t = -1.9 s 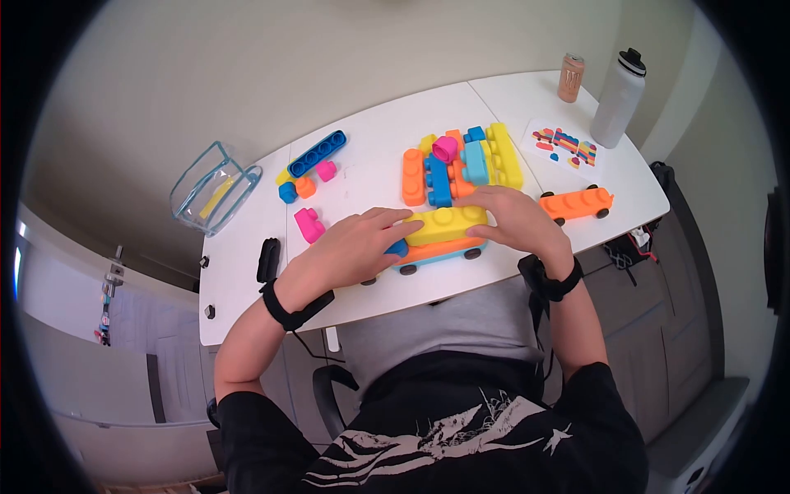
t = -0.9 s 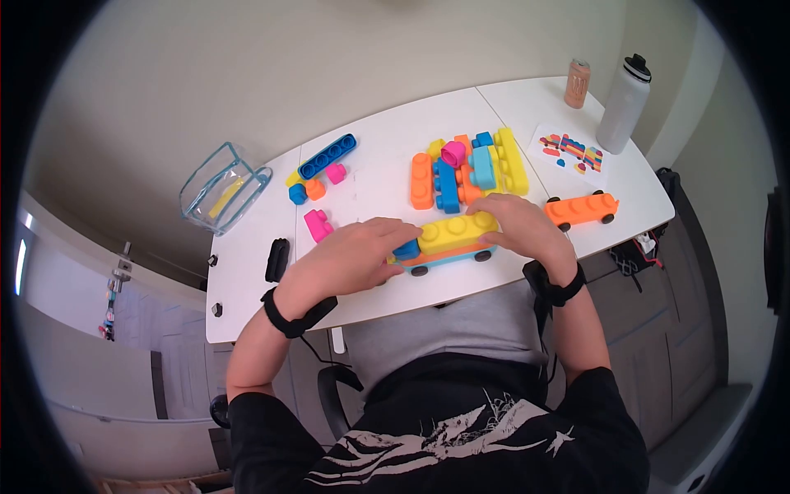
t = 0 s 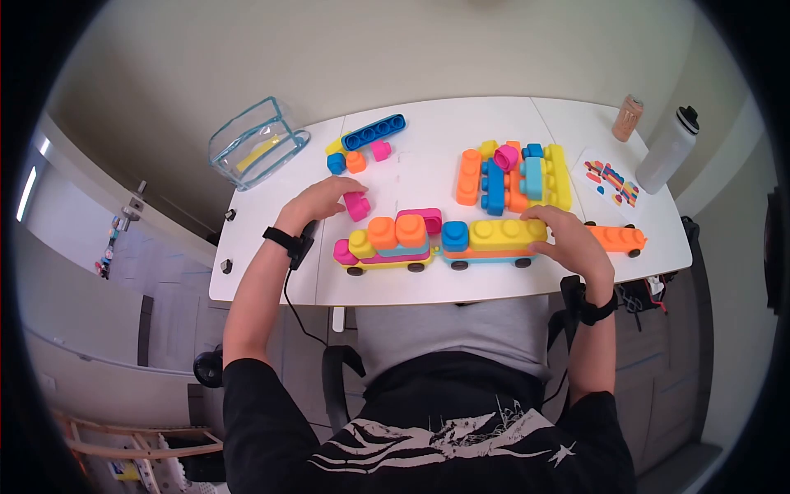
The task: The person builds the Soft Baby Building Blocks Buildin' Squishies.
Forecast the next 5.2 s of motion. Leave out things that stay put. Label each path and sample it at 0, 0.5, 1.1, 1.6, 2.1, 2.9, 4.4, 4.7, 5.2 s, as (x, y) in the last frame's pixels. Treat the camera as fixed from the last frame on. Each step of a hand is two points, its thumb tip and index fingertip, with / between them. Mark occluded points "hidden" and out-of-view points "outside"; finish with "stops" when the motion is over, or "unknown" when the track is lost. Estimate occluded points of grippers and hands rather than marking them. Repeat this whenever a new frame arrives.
pink two-stud block: (357, 205) (347, 211) (416, 182) (477, 213) (472, 214) (489, 224) (463, 226) stops
pink two-stud block: (421, 219) (421, 219) (421, 219) hidden hidden hidden (437, 157) (504, 255) (538, 224)
left hand: (342, 202)/(364, 184) (339, 221)/(350, 197) (423, 207)/(423, 154) (479, 232)/(480, 190) (471, 234)/(480, 172) (483, 239)/(496, 205) (411, 174)/(409, 133) (461, 258)/(487, 228) (396, 257)/(401, 211)
right hand: (532, 246)/(528, 215) (534, 246)/(530, 215) (540, 247)/(536, 193) (535, 255)/(528, 206) (538, 254)/(532, 208) (537, 241)/(530, 209) (536, 228)/(530, 190) (518, 270)/(510, 235) (548, 242)/(545, 218)

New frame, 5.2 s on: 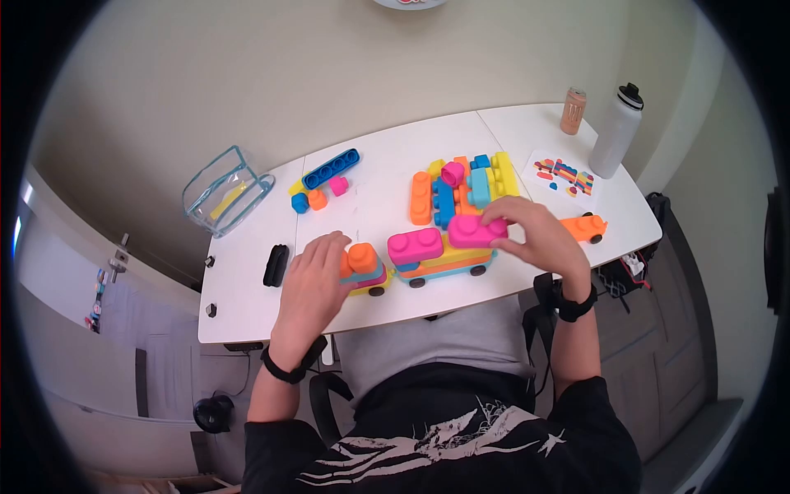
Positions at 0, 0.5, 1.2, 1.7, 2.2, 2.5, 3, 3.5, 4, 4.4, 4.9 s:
pink two-stud block: (476, 230) (464, 230) (453, 236) (451, 239) (468, 233) (469, 233) (473, 242) stops
long blue four-stud block: (331, 168) (331, 168) (331, 168) (331, 168) (328, 168) (332, 167) (363, 151) (433, 215) (440, 230) (447, 224) (449, 223)
left hand: (353, 281)/(348, 239) (334, 274)/(335, 245) (330, 274)/(328, 244) (329, 270)/(326, 238) (307, 184)/(301, 177) (315, 180)/(303, 170) (328, 167)/(317, 147) (373, 241)/(369, 218) (385, 257)/(405, 214) (393, 250)/(408, 209) (397, 244)/(407, 204)
right hand: (492, 245)/(484, 223) (478, 235)/(468, 217) (467, 241)/(458, 229) (461, 232)/(456, 205) (481, 241)/(467, 214) (479, 243)/(468, 215) (477, 220)/(478, 185) (491, 210)/(487, 170) (490, 230)/(480, 197) (496, 229)/(489, 195) (497, 229)/(491, 197)

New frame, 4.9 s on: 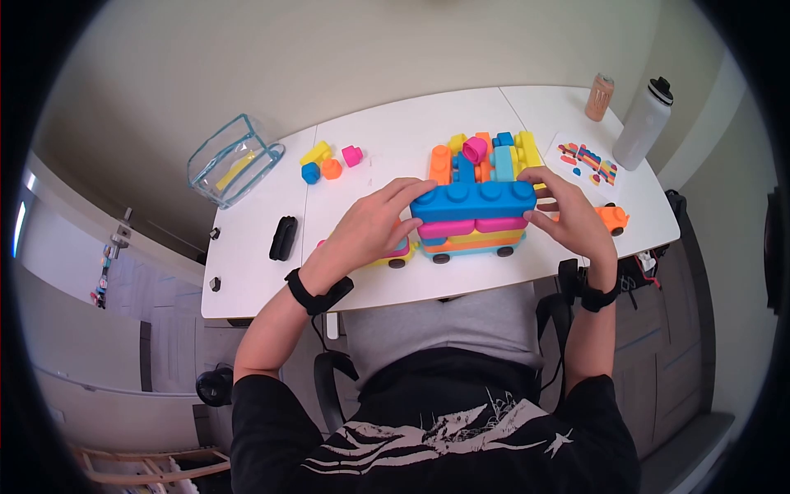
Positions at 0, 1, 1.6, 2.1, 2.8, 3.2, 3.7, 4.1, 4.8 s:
light blue wheeled train car with stacked blocks: (473, 245) (473, 245) (473, 245) (473, 245) (473, 245) (455, 249) (419, 246) stops
yellow wheeled train car with stacked blocks: (393, 253) (393, 253) (393, 253) (393, 253) (393, 253) (363, 253) (335, 250) (326, 248) (314, 243)
long blue four-stud block: (473, 201) (481, 204) (484, 205) (477, 208) (458, 211) (449, 215) (407, 212) stops
orange one-stud block: (331, 169) (331, 169) (377, 146) (425, 190) (395, 210) (368, 206) stops
orange wheeled base: (611, 219) (611, 219) (611, 219) (611, 219) (611, 219) (611, 219) (586, 220) (580, 221) (497, 235)
left hand: (417, 221)/(431, 179) (325, 158)/(332, 147) (367, 140)/(372, 125) (413, 188)/(422, 167) (416, 205)/(427, 181) (359, 240)/(358, 214) (316, 245)/(320, 218) (300, 241)/(301, 207) (336, 243)/(343, 194)
right hand: (525, 213)/(520, 177) (537, 213)/(532, 181) (530, 215)/(526, 184) (522, 215)/(516, 182) (522, 214)/(515, 182) (515, 216)/(508, 182) (582, 234)/(574, 197) (582, 234)/(572, 204) (501, 248)/(480, 218)

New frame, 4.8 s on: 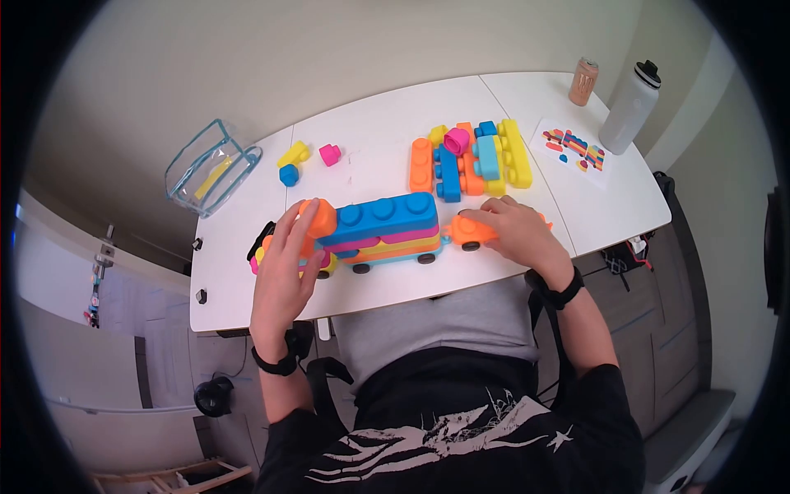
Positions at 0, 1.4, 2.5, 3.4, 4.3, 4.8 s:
orange wheeled base: (484, 228) (457, 234) (466, 239) stops
blue three-stud block: (447, 174) (442, 153) (458, 225) stops
left hand: (316, 250)/(319, 198) (275, 242)/(263, 204) (353, 237)/(357, 216) (384, 252)/(391, 227) (429, 273)/(440, 238) (431, 271)/(434, 234)
right hand: (489, 242)/(465, 212) (449, 185)/(440, 178) (487, 232)/(457, 210) (506, 148)/(490, 129) (522, 222)/(512, 186) (518, 227)/(503, 201)

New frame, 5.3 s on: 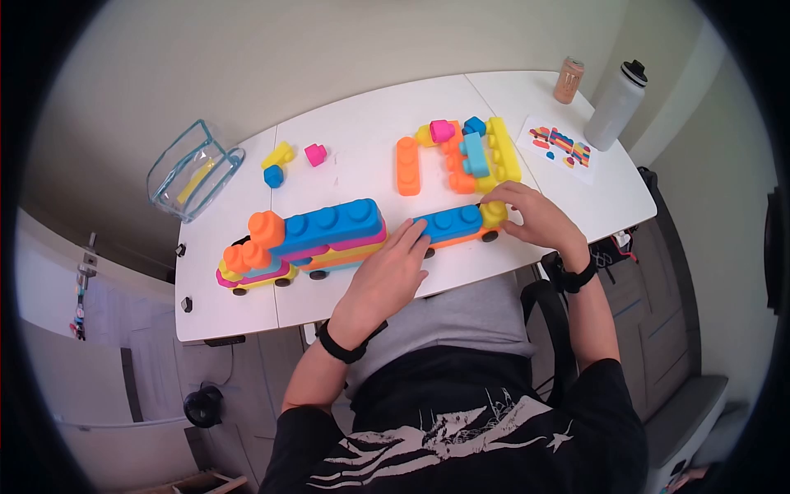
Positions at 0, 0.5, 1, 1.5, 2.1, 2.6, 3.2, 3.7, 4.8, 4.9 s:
yellow one-stud block: (494, 212) (483, 226) stops
orange two-stud block: (459, 177) (459, 177) (468, 166) (478, 154) (423, 221) stops
orange two-stud block: (452, 141) (452, 141) (452, 141) (452, 141) (452, 141) (452, 141) (452, 141) (456, 148) (469, 192) (470, 192)
left hand: (422, 270)/(424, 235) (422, 270)/(424, 236) (424, 279)/(428, 244) (416, 279)/(420, 243) (403, 270)/(399, 223) (408, 270)/(407, 224) (402, 282)/(404, 238) (402, 282)/(406, 237) (414, 271)/(418, 219) (414, 271)/(416, 219)
right hand: (505, 223)/(484, 200) (492, 212)/(478, 189) (467, 178)/(457, 172) (501, 156)/(489, 146) (458, 214)/(432, 210) (451, 202)/(433, 197) (462, 146)/(452, 111) (467, 159)/(444, 121) (482, 205)/(491, 177) (482, 202)/(486, 170)

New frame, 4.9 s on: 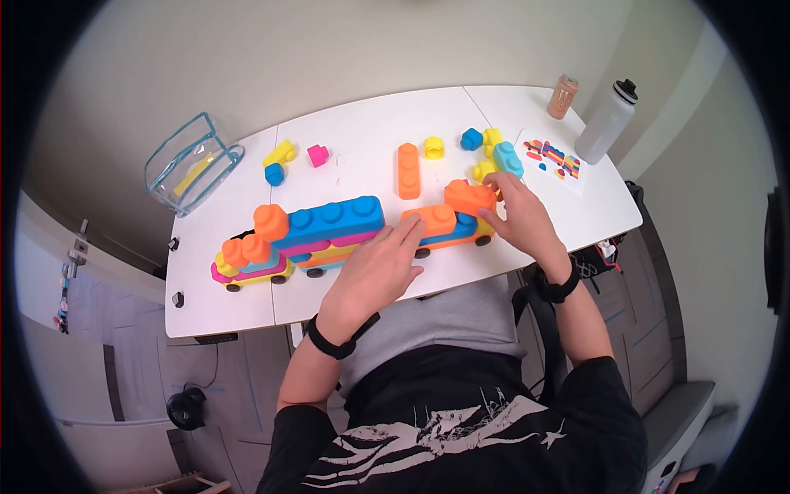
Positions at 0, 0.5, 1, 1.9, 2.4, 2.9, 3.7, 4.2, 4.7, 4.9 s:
orange two-stud block: (470, 196) (478, 206) (479, 213) (480, 220) stops
yellow two-stud block: (484, 170) (484, 170) (484, 170) (487, 184) (479, 169) (430, 201) (431, 213) stops
left hand: (416, 269)/(420, 220) (415, 266)/(419, 221) (415, 265)/(420, 219) (415, 268)/(420, 229) (406, 266)/(408, 230) (402, 262)/(404, 219) (409, 261)/(407, 210) (407, 272)/(413, 224) stops
right hand: (481, 207)/(486, 177) (497, 215)/(484, 190) (499, 222)/(481, 201) (492, 188)/(479, 171) (492, 177)/(484, 168) (468, 193)/(448, 179) (458, 200)/(436, 183) (438, 146)/(428, 132) (440, 163)/(432, 142) (449, 149)/(443, 126)

